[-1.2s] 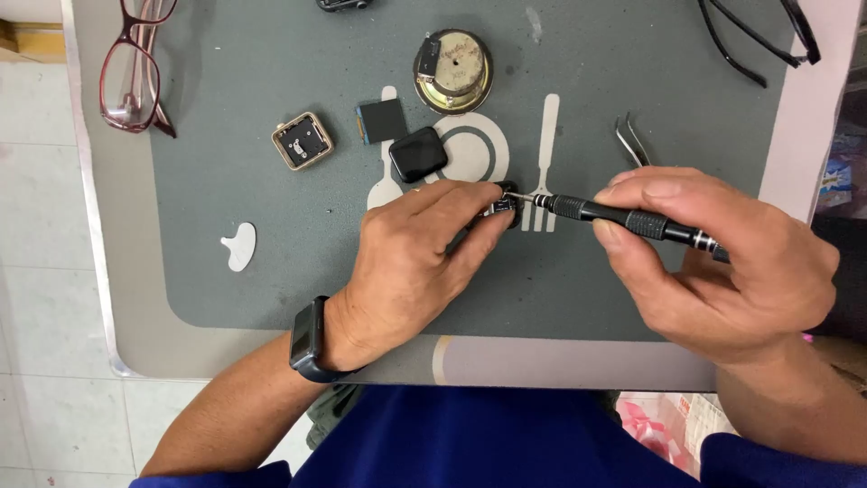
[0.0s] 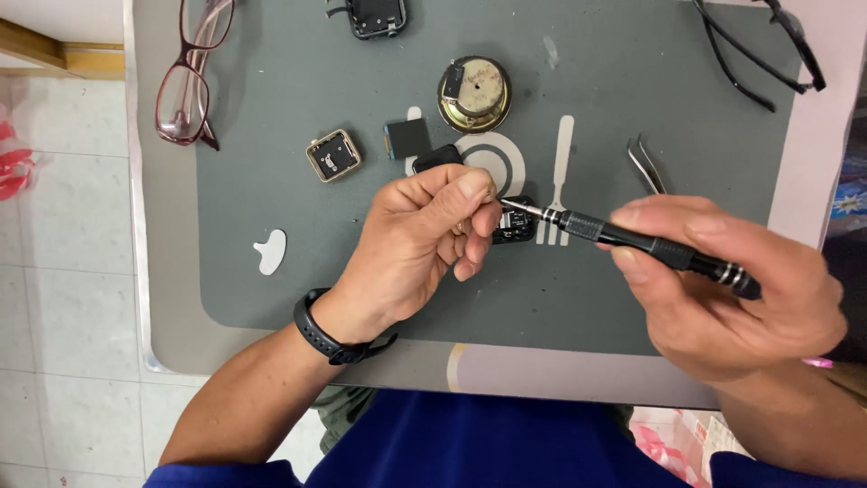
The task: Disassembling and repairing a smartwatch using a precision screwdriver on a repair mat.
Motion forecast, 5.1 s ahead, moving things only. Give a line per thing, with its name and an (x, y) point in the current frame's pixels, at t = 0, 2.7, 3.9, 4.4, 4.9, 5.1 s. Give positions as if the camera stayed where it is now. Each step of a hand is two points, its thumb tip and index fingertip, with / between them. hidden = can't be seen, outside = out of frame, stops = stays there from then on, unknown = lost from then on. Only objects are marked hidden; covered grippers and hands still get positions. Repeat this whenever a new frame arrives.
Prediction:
black precision screwdriver: (631, 241) hidden (761, 272) (642, 233) (582, 241) (578, 241)
open black smartwatch body with circuit board: (508, 221) (526, 233) (504, 247) stops
left hand: (480, 178)/(482, 215) (497, 233)/(514, 234) (516, 246)/(510, 225) (508, 272)/(509, 207) stops

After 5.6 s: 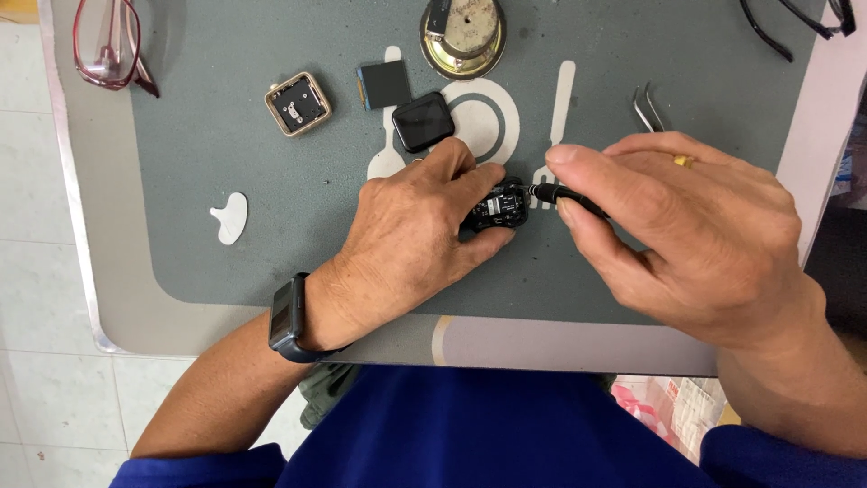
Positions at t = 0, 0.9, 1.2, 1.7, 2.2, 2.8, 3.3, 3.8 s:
black precision screwdriver: (581, 202) (575, 204) (550, 197) hidden hidden (545, 195) (561, 194) (558, 197)
left hand: (502, 234)/(499, 172) (502, 234)/(498, 172) (503, 231)/(500, 175) (497, 229)/(496, 177) (499, 229)/(490, 185) (497, 227)/(482, 189) (499, 227)/(481, 191) (497, 228)/(477, 194)
right hand: (576, 169)/(568, 160) (574, 170)/(558, 162) (571, 171)/(555, 165) (562, 180)/(515, 164) (537, 184)/(513, 185) (534, 191)/(539, 184) (535, 191)/(546, 174) (545, 194)/(526, 161)

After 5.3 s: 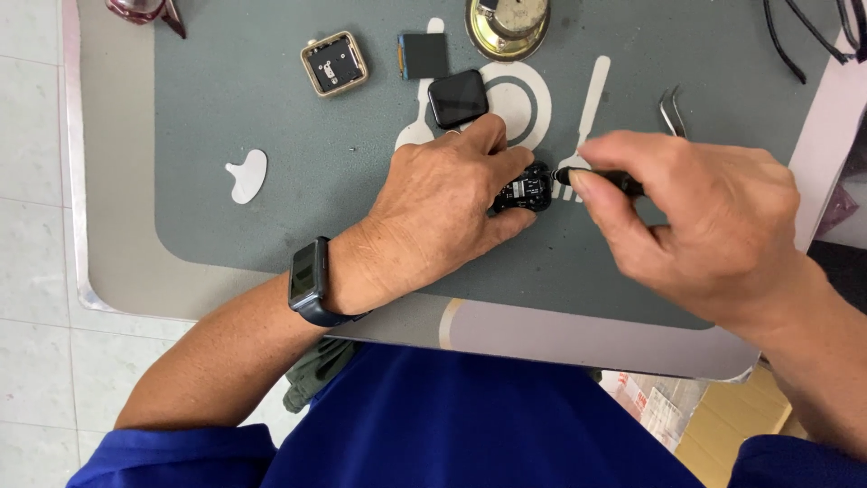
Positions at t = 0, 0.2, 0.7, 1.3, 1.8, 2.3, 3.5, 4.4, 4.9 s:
right hand: (594, 159)/(603, 152) (591, 171)/(614, 138) (603, 172)/(596, 138) (572, 163)/(599, 159) (566, 172)/(597, 154) (578, 168)/(618, 164) (577, 175)/(588, 143) (583, 170)/(603, 136) (587, 185)/(663, 191)

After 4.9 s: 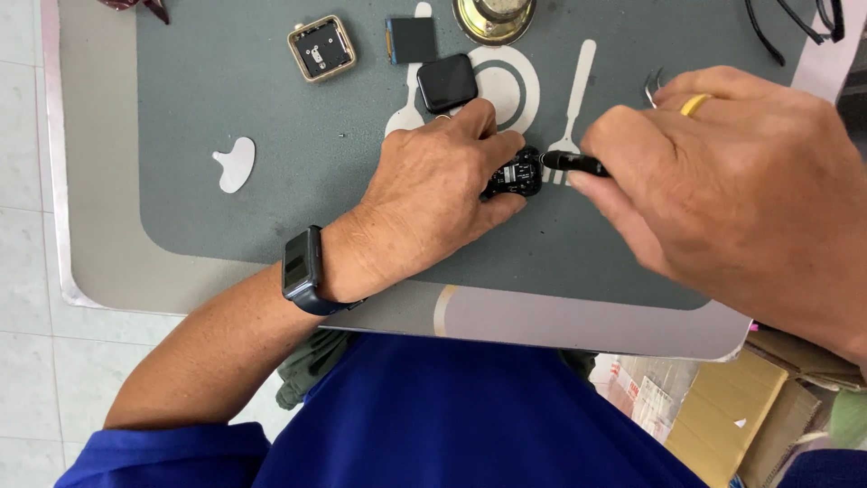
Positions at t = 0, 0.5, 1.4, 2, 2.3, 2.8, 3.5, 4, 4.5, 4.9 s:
black precision screwdriver: (585, 164) (599, 146) (595, 143) (578, 150) (587, 145) (572, 153) (567, 152) (578, 156) (567, 166) (581, 163)
right hand: (575, 165)/(649, 167) (561, 147)/(673, 146) (567, 160)/(659, 126) (585, 166)/(617, 134) (569, 157)/(636, 129) (581, 171)/(606, 133) (553, 171)/(634, 153) (563, 174)/(644, 156) (576, 179)/(625, 168) (582, 173)/(609, 151)

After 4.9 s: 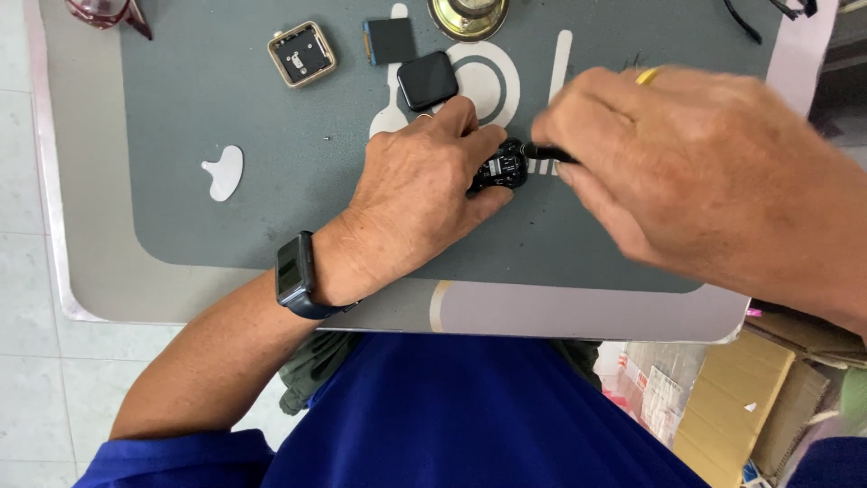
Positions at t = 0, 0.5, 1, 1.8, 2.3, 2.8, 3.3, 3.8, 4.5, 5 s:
black precision screwdriver: (555, 155) (542, 161) (547, 161) (554, 163) (738, 90) (592, 65) (580, 101) (592, 106) (598, 87) (598, 89)
open black smartwatch body with circuit board: (497, 165) (500, 166) (498, 168) (498, 171) (503, 124) (500, 91) (512, 107) (522, 118) (520, 97) (523, 99)
left hand: (497, 189)/(487, 148) (500, 190)/(491, 147) (498, 190)/(494, 143) (501, 190)/(500, 141) (514, 148)/(496, 82) (518, 109)/(482, 42) (549, 137)/(504, 61) (539, 160)/(522, 66) (483, 68)/(525, 75) (483, 70)/(525, 87)
right hand: (557, 164)/(581, 141) (555, 150)/(601, 167) (545, 169)/(622, 172) (529, 178)/(639, 177) (722, 84)/(749, 83) (597, 102)/(576, 62) (551, 115)/(543, 73) (567, 120)/(550, 90) (570, 98)/(551, 71) (574, 102)/(555, 67)

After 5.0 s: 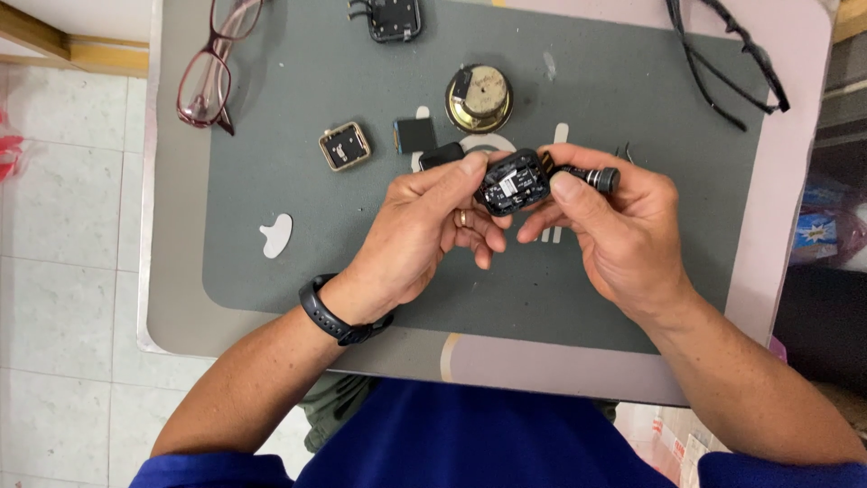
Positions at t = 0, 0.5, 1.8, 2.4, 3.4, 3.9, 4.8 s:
black precision screwdriver: (580, 176) (579, 177) (578, 199) (598, 177) (615, 135) (653, 206) (610, 241)
left hand: (478, 164)/(517, 173) (479, 160)/(511, 196) (477, 162)/(528, 187) (508, 214)/(512, 184) (501, 203)/(495, 188) stops
right hand: (559, 186)/(544, 157) (556, 183)/(543, 158) (543, 212)/(552, 185) (605, 172)/(594, 172) (634, 168)/(638, 132) (670, 211)/(688, 207) (622, 236)/(636, 241)

